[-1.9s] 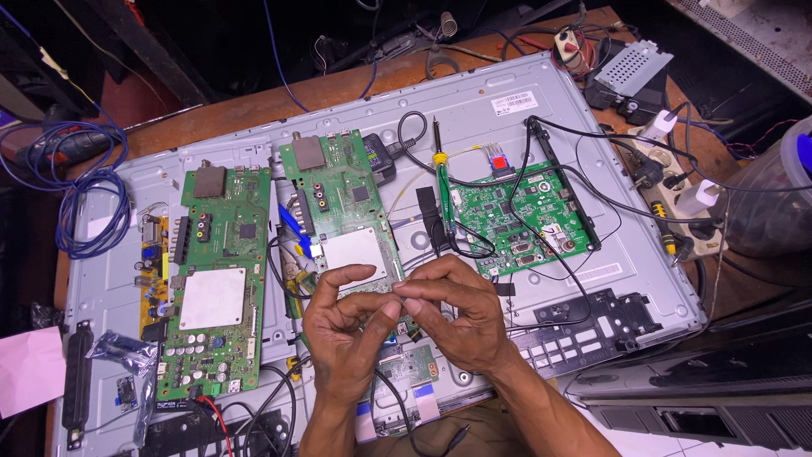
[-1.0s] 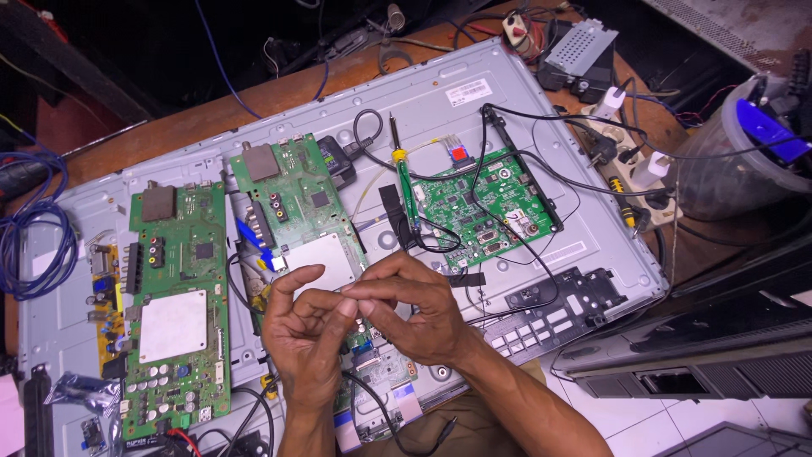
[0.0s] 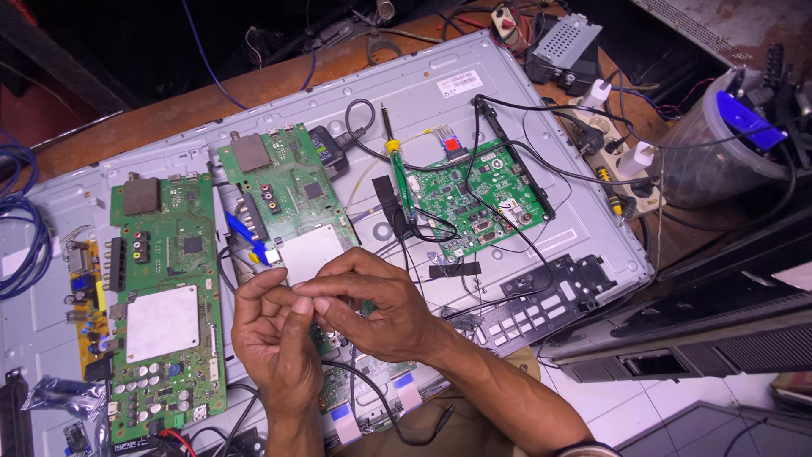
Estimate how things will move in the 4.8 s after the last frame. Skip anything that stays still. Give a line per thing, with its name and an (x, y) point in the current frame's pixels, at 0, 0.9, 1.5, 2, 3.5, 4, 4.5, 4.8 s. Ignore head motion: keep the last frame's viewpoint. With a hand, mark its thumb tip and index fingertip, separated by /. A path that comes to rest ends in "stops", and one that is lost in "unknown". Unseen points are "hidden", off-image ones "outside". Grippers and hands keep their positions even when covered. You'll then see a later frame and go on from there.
left hand: (304, 302)/(281, 275) (305, 306)/(282, 277) (301, 299)/(280, 275) (329, 291)/(317, 274) outside (30, 446)/(19, 426) (44, 429)/(33, 410) (65, 402)/(53, 382)
right hand: (320, 301)/(302, 287) (326, 307)/(308, 291) (320, 301)/(304, 286) (340, 295)/(330, 281) outside (15, 452)/outside (27, 435)/(5, 429) (52, 408)/(32, 398)

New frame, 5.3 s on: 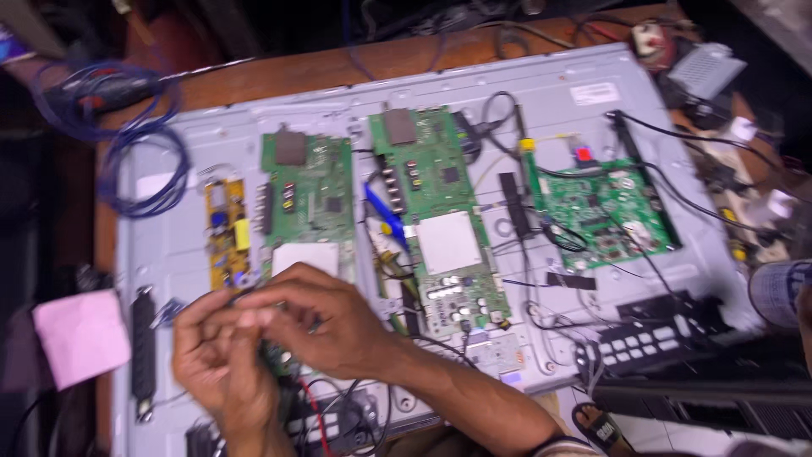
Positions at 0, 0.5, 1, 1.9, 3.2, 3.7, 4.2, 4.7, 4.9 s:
tiny black IC chip: hidden hidden (240, 340) (286, 318) hidden hidden (586, 272) (590, 270) (603, 272)
left hand: (248, 314)/(222, 295) (253, 339)/(233, 315) (251, 354)/(235, 328) (292, 340)/(274, 309) (545, 312)/(521, 270) (581, 294)/(575, 273) (585, 300)/(572, 269) (582, 294)/(575, 268) (593, 294)/(586, 265)
right hand: (260, 319)/(243, 301) (254, 338)/(230, 326) (263, 353)/(244, 340) (301, 331)/(289, 320) (554, 281)/(548, 267) (635, 284)/(640, 268) (644, 276)/(640, 255) (655, 273)/(650, 252) (684, 274)/(679, 251)

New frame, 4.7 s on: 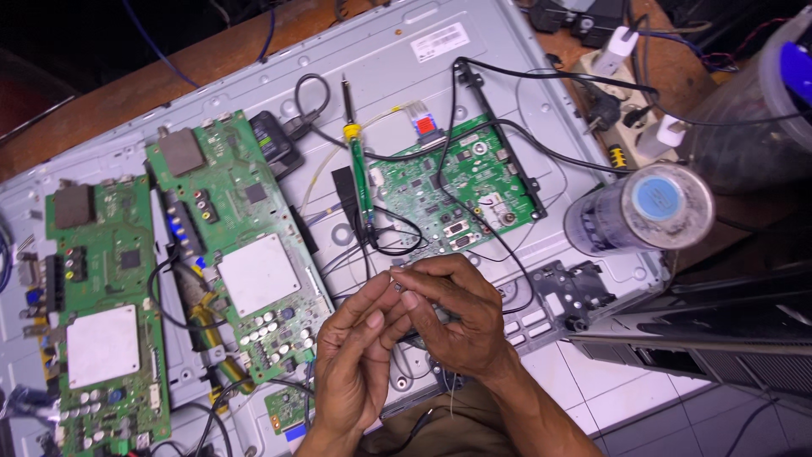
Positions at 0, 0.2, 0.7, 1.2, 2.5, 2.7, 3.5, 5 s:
tiny black IC chip: (395, 282) (411, 280) (526, 269) (562, 257) (372, 286) (344, 296) (343, 291) (324, 275)
thinner can with blue cap: (638, 209) (638, 209) (638, 209) (638, 209) (457, 312) (419, 311) (413, 305) (424, 304)
left hand: (377, 317)/(383, 280) (390, 314)/(396, 274) (501, 297)/(507, 260) (539, 281)/(542, 248) (351, 326)/(356, 280) (327, 337)/(330, 291) (325, 331)/(331, 287) (308, 323)/(308, 272)
right hand: (410, 295)/(400, 270) (435, 294)/(426, 266) (601, 281)/(603, 255) (610, 230)/(716, 190) (406, 354)/(437, 284) (375, 357)/(390, 293) (398, 340)/(394, 261) (470, 288)/(446, 231)

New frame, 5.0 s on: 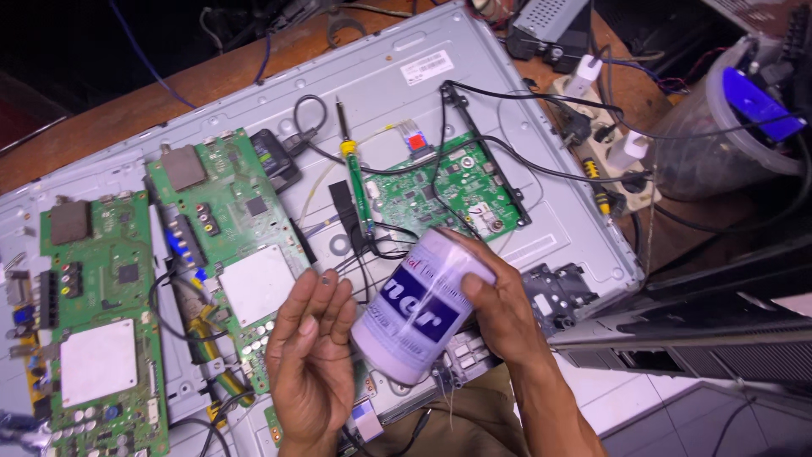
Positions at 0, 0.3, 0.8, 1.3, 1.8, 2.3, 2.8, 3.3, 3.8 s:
tiny black IC chip: (326, 279) (379, 266) (453, 260) (436, 271) hidden hidden hidden hidden hidden
thinner can with blue cap: (421, 306) (502, 262) (599, 216) (592, 208) stops
left hand: (312, 325)/(310, 278) (362, 308)/(363, 262) (435, 293)/(434, 253) (421, 309)/(420, 266) (372, 338)/(368, 290) (326, 354)/(330, 303) (316, 357)/(317, 305) (309, 363)/(311, 306) (288, 373)/(304, 308)
right hand: (467, 282)/(441, 234) (489, 294)/(541, 225) (575, 225)/(643, 179) (567, 227)/(659, 169) (383, 368)/(383, 295) (329, 385)/(330, 307) (320, 379)/(317, 307) (315, 379)/(312, 308) (322, 385)/(307, 312)

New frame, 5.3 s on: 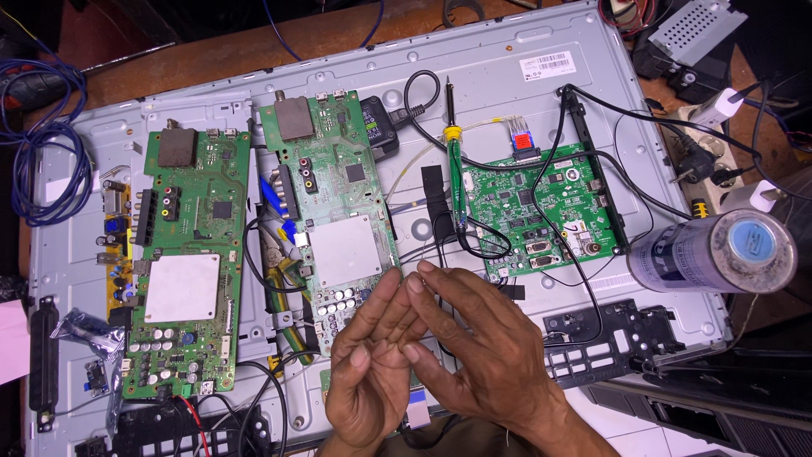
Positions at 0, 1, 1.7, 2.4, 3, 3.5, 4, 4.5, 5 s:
left hand: (364, 350)/(389, 279) (360, 352)/(391, 275) (417, 313)/(380, 264) (391, 301)/(375, 263) (404, 331)/(375, 268) (398, 341)/(383, 274) (376, 337)/(395, 278) (367, 338)/(390, 278) (362, 340)/(391, 279)
right hand: (410, 343)/(414, 287) (423, 332)/(423, 280) (425, 339)/(444, 269) (422, 335)/(408, 296) (423, 332)/(405, 290) (431, 332)/(411, 294) (433, 326)/(415, 286) (423, 329)/(403, 290) (430, 331)/(408, 303)

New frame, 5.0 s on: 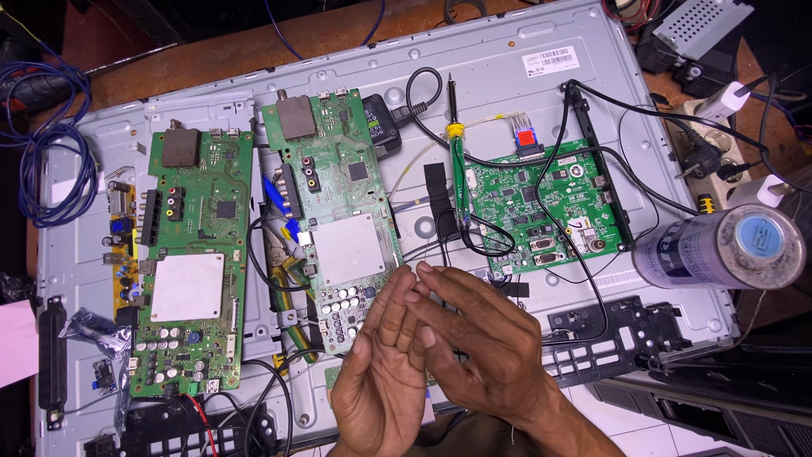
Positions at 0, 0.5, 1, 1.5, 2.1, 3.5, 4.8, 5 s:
tiny black IC chip: (415, 291) (418, 295) (395, 302) (390, 291) (392, 292) hidden hidden hidden
left hand: (365, 338)/(394, 278) (345, 361)/(384, 278) (367, 353)/(352, 267) (388, 314)/(384, 282) (390, 331)/(399, 302) (392, 319)/(399, 320) (361, 308)/(336, 264) (365, 305)/(304, 258)
right hand: (432, 329)/(410, 301) (423, 314)/(419, 278) (405, 318)/(401, 307) (405, 307)/(395, 294) (404, 313)/(399, 296) (411, 317)/(396, 309) (425, 312)/(423, 308) (420, 307)/(414, 303)

